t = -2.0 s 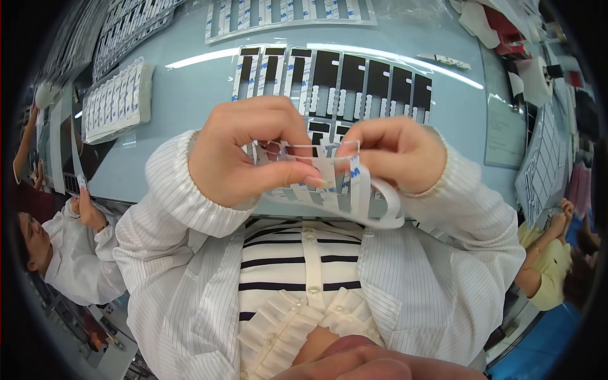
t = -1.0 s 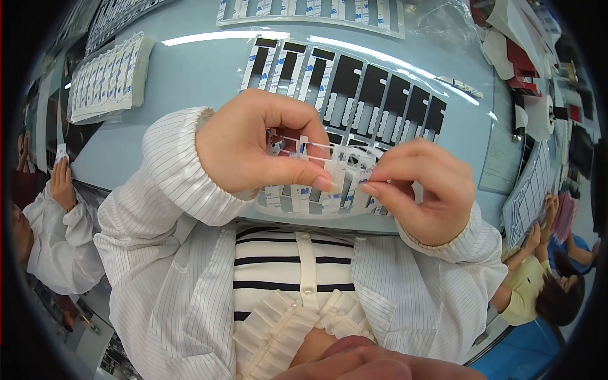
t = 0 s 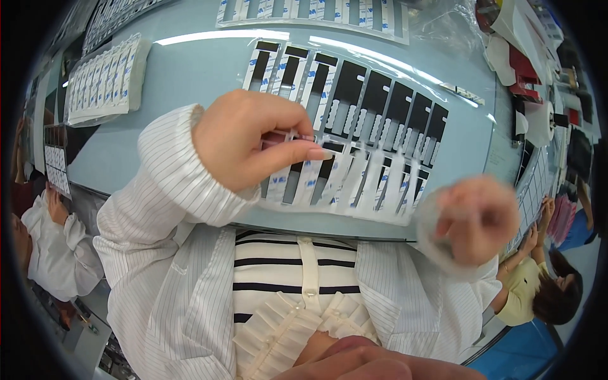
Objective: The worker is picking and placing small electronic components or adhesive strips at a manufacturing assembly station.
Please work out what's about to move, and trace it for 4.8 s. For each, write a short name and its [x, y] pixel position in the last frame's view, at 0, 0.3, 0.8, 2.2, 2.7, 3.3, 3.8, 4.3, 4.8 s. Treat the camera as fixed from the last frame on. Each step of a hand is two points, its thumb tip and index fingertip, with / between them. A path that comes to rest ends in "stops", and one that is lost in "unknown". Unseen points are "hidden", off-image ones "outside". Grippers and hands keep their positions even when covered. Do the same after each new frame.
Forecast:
white 3M adhesive frame strip: [441, 233] [371, 112] [355, 104] [353, 105] [353, 106] [352, 106] [355, 102] [354, 105] [354, 107]
clear backing sheet of white adhesive frames: [340, 180] [331, 195] [329, 194] [329, 192] [330, 190] [333, 193] [335, 194] [334, 200] [335, 201]
left hand: [314, 151]/[293, 144] [306, 176]/[293, 172] [294, 185]/[292, 170] [300, 180]/[288, 169] [297, 176]/[287, 168] [298, 180]/[288, 168] [306, 175]/[288, 166] [304, 177]/[284, 171] [307, 180]/[296, 170]
right hand: [450, 209]/[455, 190] [398, 108]/[393, 99] [377, 105]/[374, 98] [373, 104]/[375, 96] unknown

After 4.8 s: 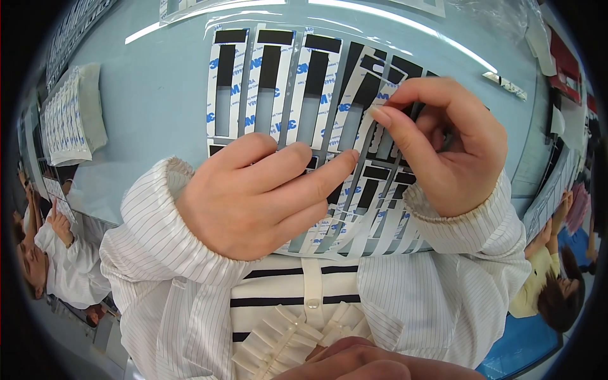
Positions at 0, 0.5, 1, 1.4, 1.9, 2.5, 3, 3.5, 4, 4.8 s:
white 3M adhesive frame strip: [359, 108] [353, 104] [354, 102] [297, 83] stops
clear backing sheet of white adhesive frames: [337, 231] [333, 231] [334, 232] [336, 234] [337, 232] [359, 217] [358, 204] [364, 198] [366, 196] [362, 215]
left hand: [303, 202]/[287, 197] [297, 203]/[280, 197] [301, 201]/[284, 197] [303, 204]/[297, 190] [313, 206]/[315, 183] [346, 171]/[343, 164] [356, 168]/[351, 160] [362, 163]/[359, 152] [368, 169]/[364, 146] [359, 196]/[346, 179]
right hand: [396, 112]/[401, 97] [385, 99]/[391, 90] [386, 95]/[393, 88] [402, 99]/[417, 68] [367, 171]/[361, 55] [384, 131]/[387, 23] [388, 144]/[381, 29] unknown

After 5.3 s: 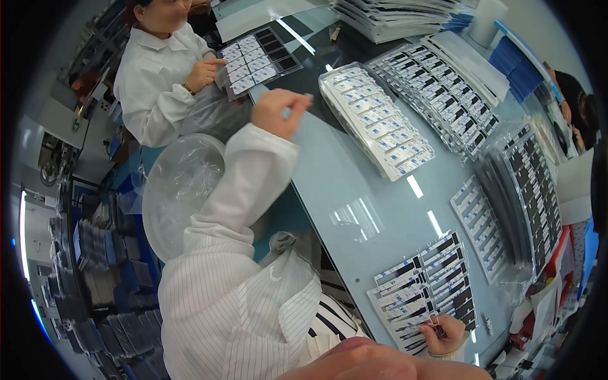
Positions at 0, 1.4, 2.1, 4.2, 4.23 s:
clear backing sheet of white adhesive frames: [404, 318] [405, 310] [407, 311] [412, 306] [412, 307]
left hand: [308, 101]/[304, 103] [263, 61]/[270, 47] [264, 60]/[268, 48] [249, 59]/[241, 58] [250, 60]/[241, 59]
right hand: [420, 327]/[428, 323] [421, 326]/[433, 321] [423, 329]/[435, 319] [431, 319]/[442, 313] [430, 321]/[440, 314]

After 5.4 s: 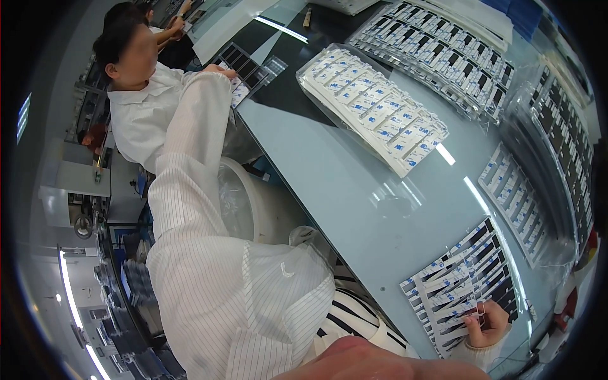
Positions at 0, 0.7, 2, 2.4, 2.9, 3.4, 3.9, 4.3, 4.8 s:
clear backing sheet of white adhesive frames: [448, 303] [449, 302] [432, 331] [413, 332] [409, 329] [411, 325] stops
left hand: [233, 74]/[225, 78] [229, 76]/[229, 69] [416, 341]/[452, 301] [406, 335]/[445, 305] [402, 323]/[416, 310] [399, 315]/[409, 301] [410, 304]/[415, 299] [411, 311]/[417, 305] [408, 313]/[417, 304]
right hand: [464, 317]/[477, 311] [464, 317]/[477, 309] [442, 344]/[455, 340] [434, 348]/[448, 336] [434, 336]/[445, 326] [430, 329]/[439, 319] [425, 334]/[436, 321] [433, 324]/[439, 322] [432, 324]/[438, 320]

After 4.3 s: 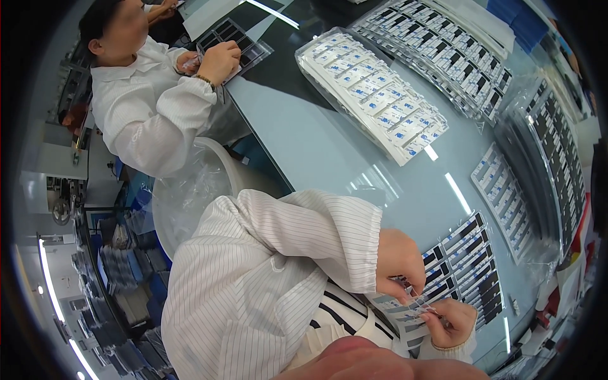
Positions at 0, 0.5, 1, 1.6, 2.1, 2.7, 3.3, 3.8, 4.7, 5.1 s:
clear backing sheet of white adhesive frames: [404, 315] [402, 313] [401, 312] [396, 308] [390, 306] [384, 308] stops
left hand: [403, 300]/[408, 294] [400, 302]/[408, 293] [403, 306]/[409, 291] [421, 293]/[408, 287] [428, 285]/[421, 279] [425, 290]/[419, 283] stops
right hand: [423, 314]/[429, 311] [422, 313]/[427, 310] [423, 310]/[427, 307] [422, 316]/[430, 312] [424, 335]/[426, 321] [426, 344]/[422, 330] stops

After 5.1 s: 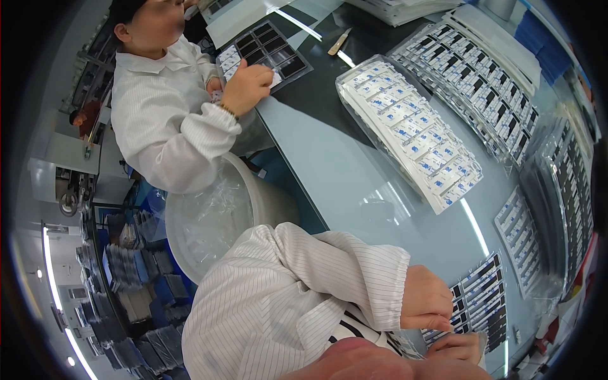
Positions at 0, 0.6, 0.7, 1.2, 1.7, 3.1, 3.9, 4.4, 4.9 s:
clear backing sheet of white adhesive frames: [403, 342] [400, 342] [400, 342] [425, 341] [426, 343] [424, 343] [418, 331] [417, 330] [411, 335]
clear sheet of black rectangles with 3M stickers: [264, 59] [264, 59] [264, 59] [264, 59] [264, 59] [264, 59] [264, 59] [268, 123] [323, 225]
left hand: [440, 329]/[434, 319] [443, 323]/[437, 314] [442, 324]/[437, 315] [432, 335]/[437, 321] [431, 338]/[441, 322] [426, 341]/[436, 324] [230, 123]/[251, 122] [251, 141]/[266, 150] [309, 265]/[331, 263]
right hand: [434, 369]/[432, 358] [433, 369]/[431, 360] [432, 370]/[431, 360] [444, 345]/[450, 343] [445, 342]/[451, 340] [442, 343]/[449, 339] [442, 338]/[449, 336] [443, 337]/[447, 322] [438, 339]/[441, 328]

